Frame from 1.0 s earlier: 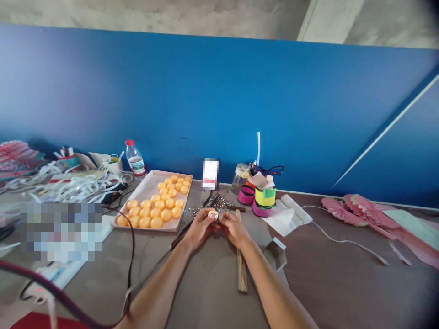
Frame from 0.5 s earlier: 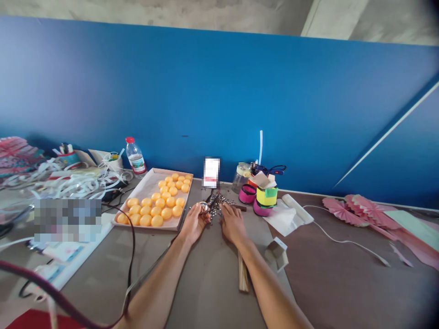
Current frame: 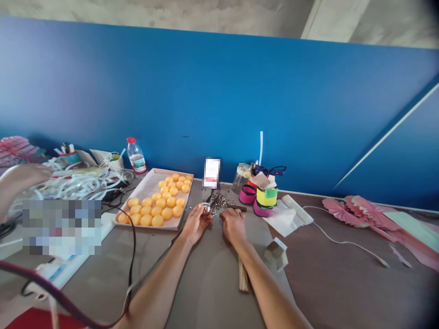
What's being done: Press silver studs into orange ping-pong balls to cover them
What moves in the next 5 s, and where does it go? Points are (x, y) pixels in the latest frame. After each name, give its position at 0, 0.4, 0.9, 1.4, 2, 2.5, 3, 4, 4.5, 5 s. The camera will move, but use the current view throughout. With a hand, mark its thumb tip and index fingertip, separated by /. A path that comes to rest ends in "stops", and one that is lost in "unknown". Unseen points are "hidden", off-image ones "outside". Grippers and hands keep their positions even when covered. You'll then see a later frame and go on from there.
left hand: (204, 204)/(206, 206) (208, 206)/(209, 208) (211, 209)/(212, 209) (215, 211)/(213, 212) (217, 213)/(214, 213) (206, 206)/(208, 202) (206, 207)/(208, 204) (210, 208)/(213, 203) (212, 210)/(213, 206) (213, 210)/(213, 209)
right hand: (224, 218)/(220, 220) (221, 213)/(219, 213) (218, 214)/(217, 215) (217, 214)/(217, 215) (219, 213)/(220, 217) (218, 225)/(215, 223) (219, 225)/(216, 226) (216, 216)/(216, 216) stops

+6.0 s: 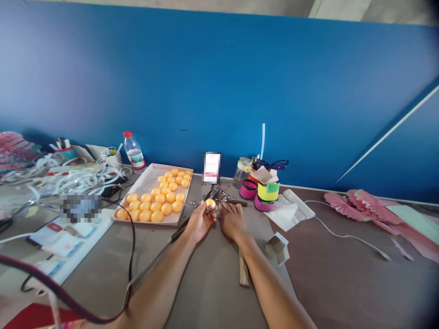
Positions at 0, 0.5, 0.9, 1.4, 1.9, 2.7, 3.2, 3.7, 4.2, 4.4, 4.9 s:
left hand: (205, 199)/(211, 204) (205, 200)/(211, 205) (208, 202)/(214, 206) (210, 202)/(214, 206) (210, 202)/(215, 207) (212, 203)/(215, 208) (213, 204)/(217, 208) (207, 201)/(212, 206) (206, 201)/(212, 205) (207, 203)/(214, 204) (214, 206)/(216, 202)
right hand: (222, 214)/(218, 205) (226, 209)/(223, 210) (221, 207)/(221, 205) (219, 210)/(218, 212) (217, 210)/(217, 213) (218, 210)/(218, 212) (220, 207)/(222, 210) (225, 214)/(218, 213) (226, 206)/(222, 205) (226, 204)/(225, 203) (219, 209)/(218, 209)

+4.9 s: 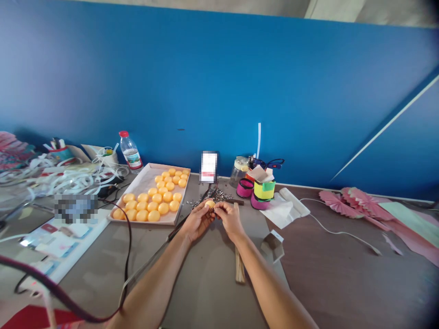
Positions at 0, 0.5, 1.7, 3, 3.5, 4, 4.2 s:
left hand: (210, 205)/(213, 201) (211, 206)/(214, 202) (205, 202)/(208, 201) (200, 199)/(204, 195) (204, 203)/(207, 198) stops
right hand: (215, 208)/(214, 208) (215, 208)/(214, 210) (222, 215)/(218, 216) (226, 212)/(222, 212) (224, 207)/(221, 206) stops

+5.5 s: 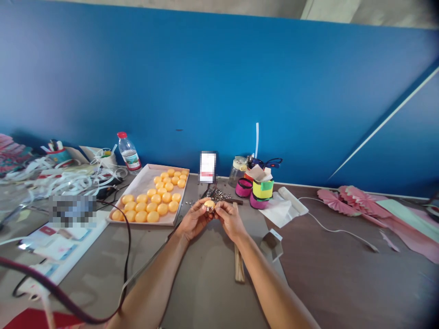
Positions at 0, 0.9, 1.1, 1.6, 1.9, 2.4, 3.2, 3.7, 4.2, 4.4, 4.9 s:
right hand: (215, 208)/(217, 210) (215, 208)/(217, 210) (220, 205)/(220, 207) (220, 214)/(216, 216) (219, 214)/(216, 216) (217, 207)/(216, 206) (215, 209)/(216, 210) (223, 207)/(220, 204) (222, 215)/(220, 214) (225, 217)/(221, 219) (231, 218)/(226, 220)

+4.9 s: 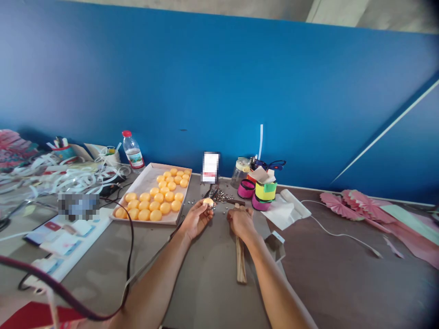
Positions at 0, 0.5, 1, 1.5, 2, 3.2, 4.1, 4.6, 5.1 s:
left hand: (209, 204)/(210, 202) (210, 205)/(210, 201) (213, 207)/(213, 202) (216, 210)/(214, 203) (212, 205)/(213, 202) (211, 205)/(211, 203) (214, 208)/(215, 202) stops
right hand: (233, 219)/(228, 221) (223, 206)/(222, 209) (218, 209)/(217, 211) (217, 210)/(219, 213) (226, 210)/(223, 207) (220, 207)/(221, 208) (217, 210)/(217, 210) (217, 210)/(218, 211) (224, 205)/(224, 207)

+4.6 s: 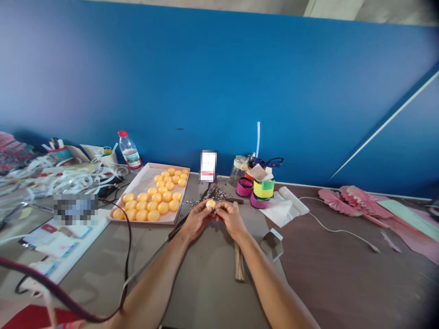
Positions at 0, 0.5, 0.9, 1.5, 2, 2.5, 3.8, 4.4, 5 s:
hammer with wooden handle: (239, 259) (239, 259) (239, 259) (239, 259) (239, 259) (239, 259) (239, 259) (237, 248) (239, 240)
left hand: (213, 208)/(214, 202) (212, 207)/(214, 204) (209, 205)/(213, 203) (208, 205)/(210, 198) (207, 204)/(208, 196) (208, 205)/(209, 198) (212, 208)/(214, 201) (206, 204)/(208, 195) (198, 196)/(206, 202)
right hand: (215, 209)/(216, 209) (222, 204)/(222, 205) (225, 213)/(220, 212) (226, 211)/(222, 213) (225, 207)/(218, 206) (220, 207)/(221, 206) (217, 208)/(219, 209) (233, 205)/(234, 202) (230, 200)/(226, 200)

